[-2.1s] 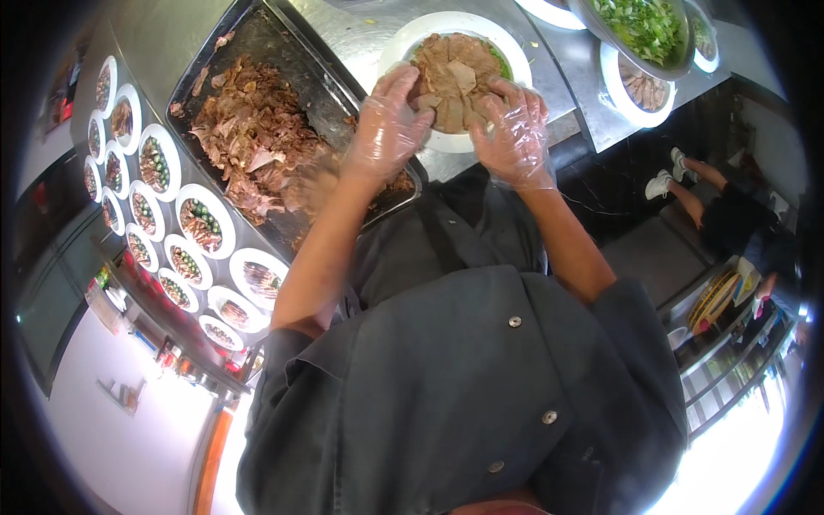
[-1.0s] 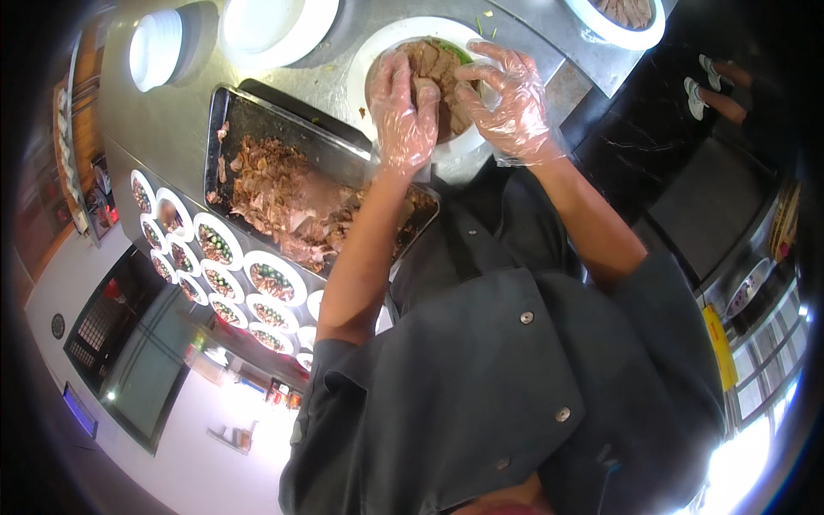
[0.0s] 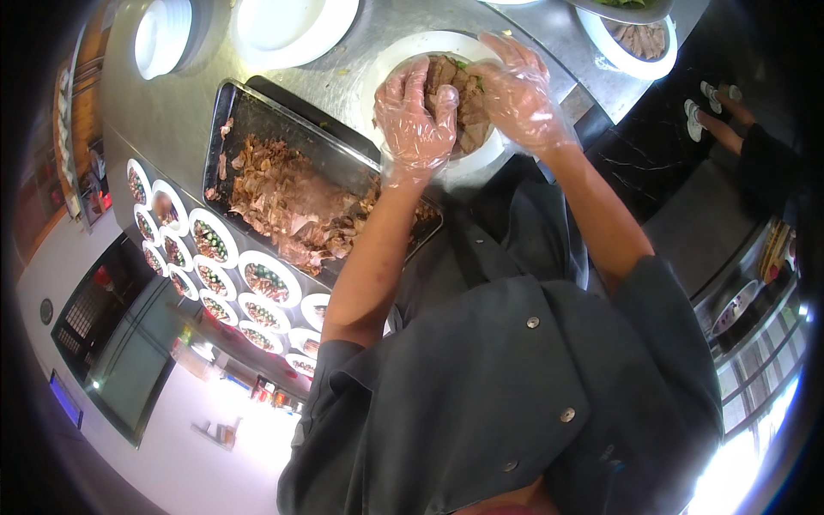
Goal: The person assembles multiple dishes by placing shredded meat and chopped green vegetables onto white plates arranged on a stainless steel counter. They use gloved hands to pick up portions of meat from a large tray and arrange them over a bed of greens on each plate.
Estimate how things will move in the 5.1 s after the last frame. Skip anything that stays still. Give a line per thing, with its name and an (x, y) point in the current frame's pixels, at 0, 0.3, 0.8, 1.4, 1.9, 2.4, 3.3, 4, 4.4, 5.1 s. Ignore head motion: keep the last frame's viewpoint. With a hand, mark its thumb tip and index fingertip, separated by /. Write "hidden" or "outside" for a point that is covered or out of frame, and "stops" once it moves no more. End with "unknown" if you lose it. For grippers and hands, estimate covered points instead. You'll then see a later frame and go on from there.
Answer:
white plate of sliced meat over greens: (440, 100) (436, 106) (434, 100) (441, 104) (441, 103) (393, 60) outside stops
left hand: (453, 93)/(425, 62) (417, 79)/(415, 64) (420, 119)/(394, 99) (422, 76)/(416, 78) (465, 88)/(449, 66) (358, 198)/(349, 188) (413, 261)/(409, 257) (364, 244)/(360, 236) (376, 257)/(370, 251) (373, 257)/(367, 250)
right hand: (490, 87)/(475, 66) (490, 103)/(480, 72) (444, 108)/(436, 76) (501, 94)/(503, 66) (486, 97)/(508, 88) (441, 37)/(443, 32) outside outside outside outside

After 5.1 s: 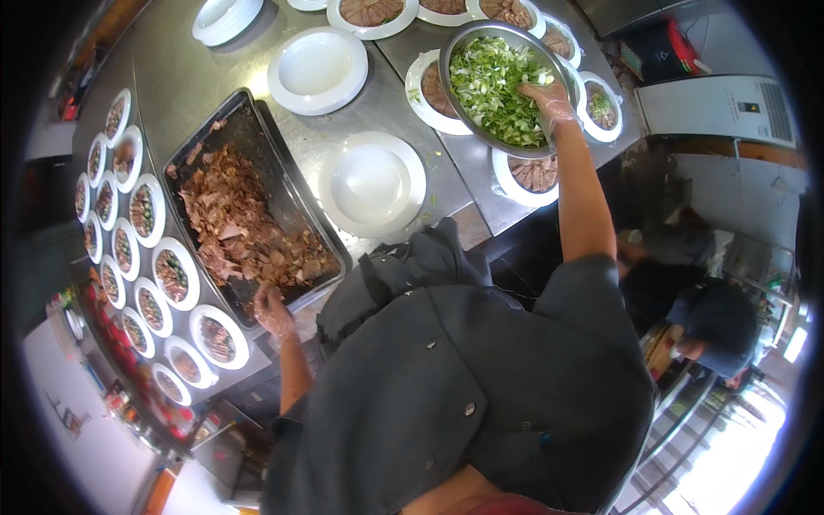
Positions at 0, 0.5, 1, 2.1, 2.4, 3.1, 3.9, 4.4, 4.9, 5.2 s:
handful of chopped greens: (538, 98) (374, 162) (362, 188) (372, 184) stops
small bunch of leafy greens: hidden hidden hidden hidden hidden hidden (537, 102) (425, 156) (370, 177) (440, 195)
left hand: (273, 289)/(270, 281) (274, 283)/(273, 278) (271, 281)/(269, 274) (379, 198)/(376, 166) (372, 207)/(360, 169) (378, 216)/(354, 180) (356, 183)/(354, 176) (333, 192)/(333, 175) (350, 197)/(341, 177) (429, 210)/(447, 187)
right hand: (517, 90)/(527, 77) (372, 179)/(368, 151) (379, 179)/(370, 171) (482, 94)/(480, 78) (488, 108)/(487, 88) (528, 100)/(524, 90) (519, 99)/(529, 92) (414, 171)/(415, 156) (400, 155)/(373, 143) (454, 164)/(433, 160)

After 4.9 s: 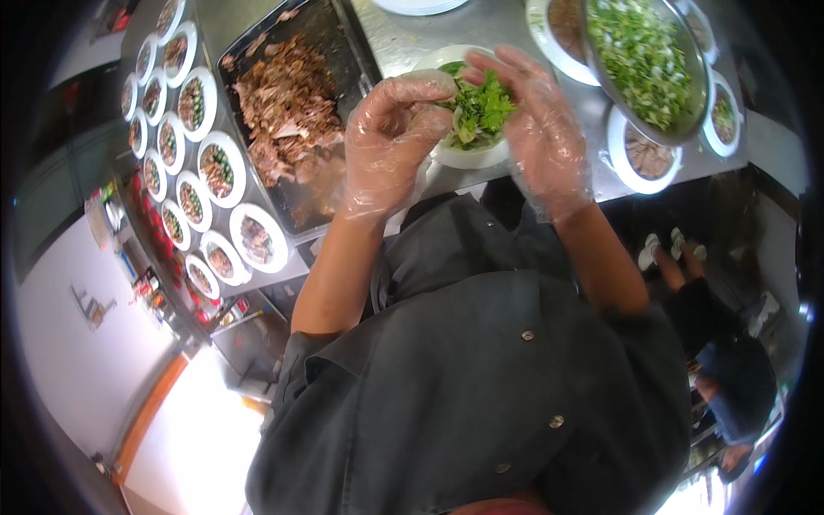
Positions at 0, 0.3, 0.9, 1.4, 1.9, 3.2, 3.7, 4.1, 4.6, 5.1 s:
handful of chopped greens: (466, 126) (466, 126) (466, 126) (466, 126) (466, 126) (466, 126) (466, 126) (466, 126) (467, 91) (482, 104)
small bunch of leafy greens: (483, 100) (566, 150) (551, 426) (527, 428) (613, 424) hidden hidden hidden hidden hidden
left hand: (451, 119)/(444, 90) (554, 169)/(586, 149) (565, 314)/(576, 321) (460, 209)/(459, 204) (465, 223)/(463, 219) (516, 280)/(515, 287) (533, 255)/(515, 233) (520, 174)/(449, 159) (485, 115)/(459, 77) (476, 117)/(482, 92)
right hand: (530, 84)/(494, 57) (591, 119)/(570, 105) (561, 431)/(563, 431) (536, 433)/(535, 433) (623, 427)/(622, 427) (674, 393)/(677, 391) (628, 308)/(632, 298) (565, 207)/(565, 178) (488, 110)/(476, 98) (539, 128)/(543, 101)

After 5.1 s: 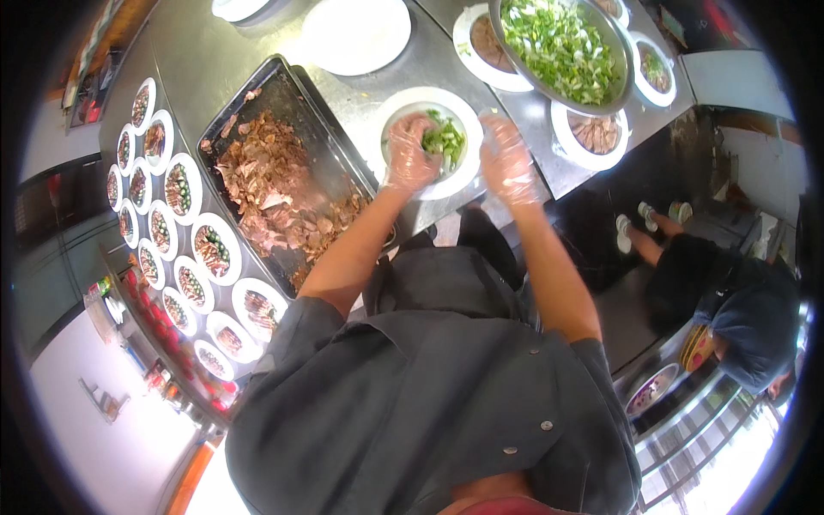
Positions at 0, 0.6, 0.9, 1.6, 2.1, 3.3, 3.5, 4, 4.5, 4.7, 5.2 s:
handful of chopped greens: (435, 139) (427, 144) (427, 144) (408, 143) (268, 250) stops
stack of meat slices: hidden hidden hidden hidden (271, 218) (250, 243) (252, 245) (264, 224) (272, 225) (273, 216) (269, 217)
left hand: (433, 153)/(432, 128) (425, 157)/(409, 134) (423, 177)/(412, 165) (457, 157)/(418, 108) (290, 208)/(255, 208) (258, 242)/(243, 223) (264, 248)/(249, 228) (267, 237)/(245, 212) (236, 228)/(274, 190) (237, 220)/(277, 196) (262, 215)/(269, 198)
right hand: (489, 144)/(485, 119) (567, 83)/(564, 75) (573, 61)/(575, 63) (442, 123)/(432, 111) (452, 154)/(442, 155) (258, 209)/(252, 195) (260, 219)/(248, 196) (281, 211)/(274, 196) (289, 243)/(272, 229) (279, 227)/(276, 207) (292, 207)/(289, 184)

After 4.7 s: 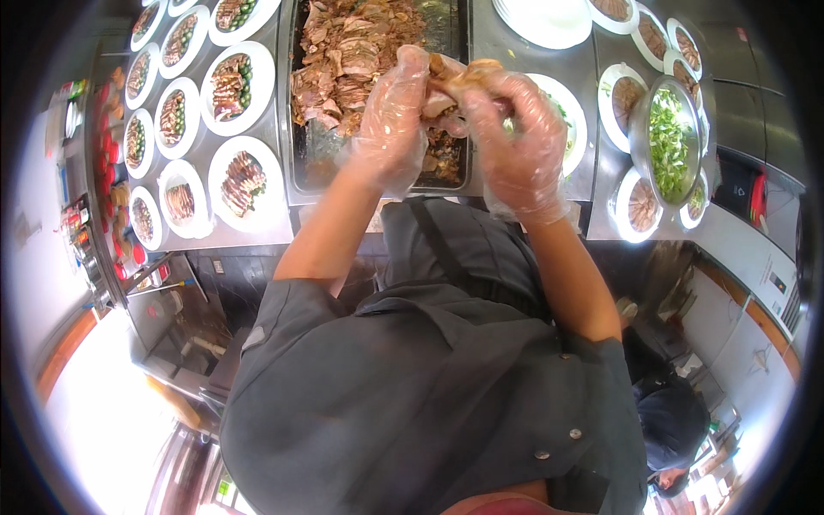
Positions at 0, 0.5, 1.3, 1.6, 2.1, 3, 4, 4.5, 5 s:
stack of meat slices: (456, 82) (456, 80) (457, 84) (472, 91) (479, 115) (530, 150) (585, 148) (625, 180) (636, 161)
left hand: (413, 50)/(458, 69) (465, 71)/(461, 63) (455, 70)/(459, 68) (499, 102)/(484, 95) (495, 116)/(482, 112) (527, 162)/(522, 152) (591, 157)/(583, 87) (654, 202)/(626, 111) (634, 180)/(624, 153)
right hand: (464, 98)/(472, 78) (505, 95)/(511, 73) (492, 100)/(497, 86) (503, 117)/(507, 108) (533, 159)/(539, 159) (546, 156)/(549, 143) (568, 154)/(593, 132) (616, 216)/(650, 162) (629, 187)/(647, 161)

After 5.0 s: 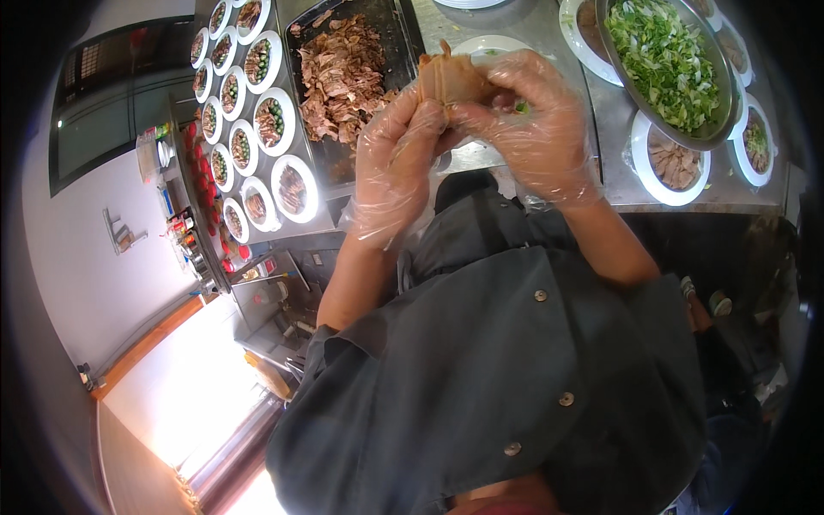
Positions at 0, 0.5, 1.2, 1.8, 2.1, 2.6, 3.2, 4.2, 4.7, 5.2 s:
white plate: (496, 71) (496, 71) (496, 71) (496, 71) (496, 71) (498, 91) stops
stack of meat slices: (453, 80) (410, 65) (421, 87) (451, 127) (460, 135) (466, 117) (469, 104) (477, 118) (481, 110) (474, 111)
left hand: (433, 104)/(451, 79) (389, 97)/(394, 67) (410, 101)/(419, 96) (448, 133)/(452, 132) (457, 141)/(460, 137) (466, 133)/(466, 129) (463, 111)/(476, 101) (477, 128)/(485, 124) (471, 115)/(483, 98) (460, 110)/(478, 102)
right hand: (459, 113)/(474, 72) (425, 101)/(434, 76) (475, 110)/(482, 99) (529, 107)/(528, 95) (529, 105)/(535, 95) (532, 79)/(546, 69) (517, 117)/(534, 105) (515, 104)/(520, 92) (480, 115)/(488, 104) (487, 121)/(488, 114)

